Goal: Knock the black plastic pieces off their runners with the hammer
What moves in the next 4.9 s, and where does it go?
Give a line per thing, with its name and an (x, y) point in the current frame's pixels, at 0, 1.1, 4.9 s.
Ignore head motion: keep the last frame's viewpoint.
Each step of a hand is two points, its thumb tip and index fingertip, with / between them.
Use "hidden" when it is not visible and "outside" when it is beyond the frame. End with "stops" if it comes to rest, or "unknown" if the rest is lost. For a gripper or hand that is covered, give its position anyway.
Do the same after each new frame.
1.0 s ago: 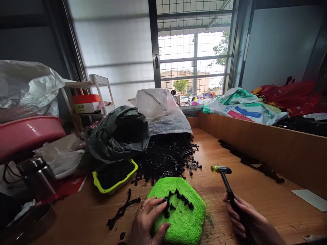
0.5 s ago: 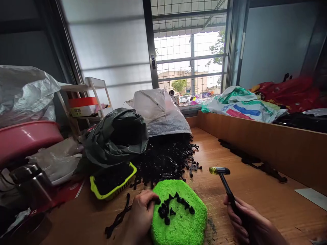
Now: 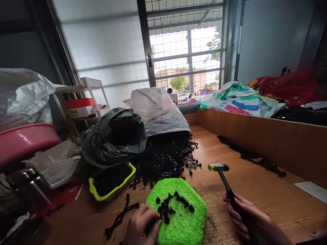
black plastic runner: (121, 215) (121, 215) (151, 197)
left hand: (159, 220)/(161, 222) (165, 189)/(169, 189) (155, 192)/(154, 189)

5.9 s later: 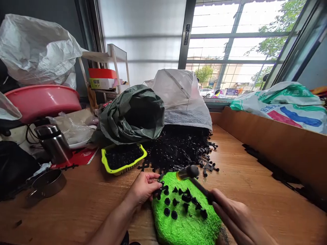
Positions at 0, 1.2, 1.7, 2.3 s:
small hammer with yellow tip: hidden (186, 182) (186, 174) (190, 179)

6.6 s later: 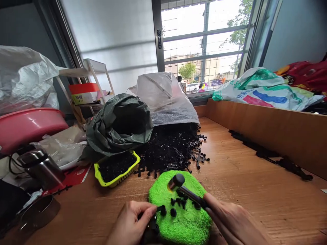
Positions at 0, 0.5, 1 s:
small hammer with yellow tip: (188, 193) (197, 193) (205, 194)
black plastic runner: (153, 218) (154, 189) (160, 195)
left hand: (155, 207)/(158, 212) (160, 192)/(156, 187) (168, 193)/(163, 188)

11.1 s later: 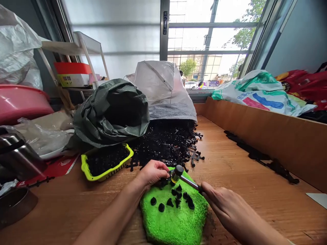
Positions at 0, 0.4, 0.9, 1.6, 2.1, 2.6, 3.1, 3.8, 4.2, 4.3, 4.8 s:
small hammer with yellow tip: (188, 181) (191, 178) (187, 182) (179, 189) (177, 189) (176, 191) (173, 193) (177, 189) (198, 189) (199, 191) (198, 195)
black plastic runner: (166, 179) (165, 177) (140, 209) (141, 206) (141, 207) (142, 206) (142, 208) (143, 207) (154, 187) (155, 188) (154, 196)
left hand: (170, 177)/(171, 175) (171, 175)/(170, 173) (150, 201)/(150, 199) (148, 196)/(152, 193) (149, 199)/(152, 195) (150, 197)/(153, 198) (149, 198)/(152, 197) (148, 198)/(151, 203) (160, 193)/(154, 187) (163, 193)/(155, 188) (165, 196)/(153, 192)
right hand: (208, 192)/(209, 201) (204, 190)/(203, 198) unknown

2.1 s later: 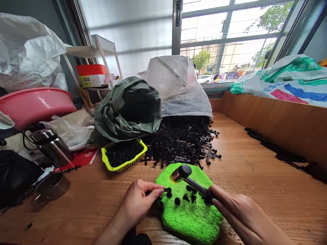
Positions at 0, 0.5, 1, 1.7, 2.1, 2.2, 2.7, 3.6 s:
small hammer with yellow tip: (193, 184) (191, 186) (188, 187) (192, 184) (214, 186) (216, 188) (214, 192) (211, 189)
black plastic runner: (157, 198) (158, 197) (157, 199) (158, 198) (169, 180) (170, 181) (169, 188) (167, 190)
left hand: (164, 191)/(166, 188) (165, 190)/(167, 191) (164, 190)/(166, 190) (163, 190)/(166, 195) (175, 186)/(168, 181) (178, 187)/(169, 181) (180, 190)/(168, 185) (177, 189)/(165, 186)
right hand: (219, 204)/(206, 196) (214, 201)/(204, 202) (213, 199)/(207, 203) (214, 197)/(208, 205) (242, 211)/(222, 195) (248, 217)/(226, 200) (247, 218)/(224, 200) (240, 214)/(222, 215)

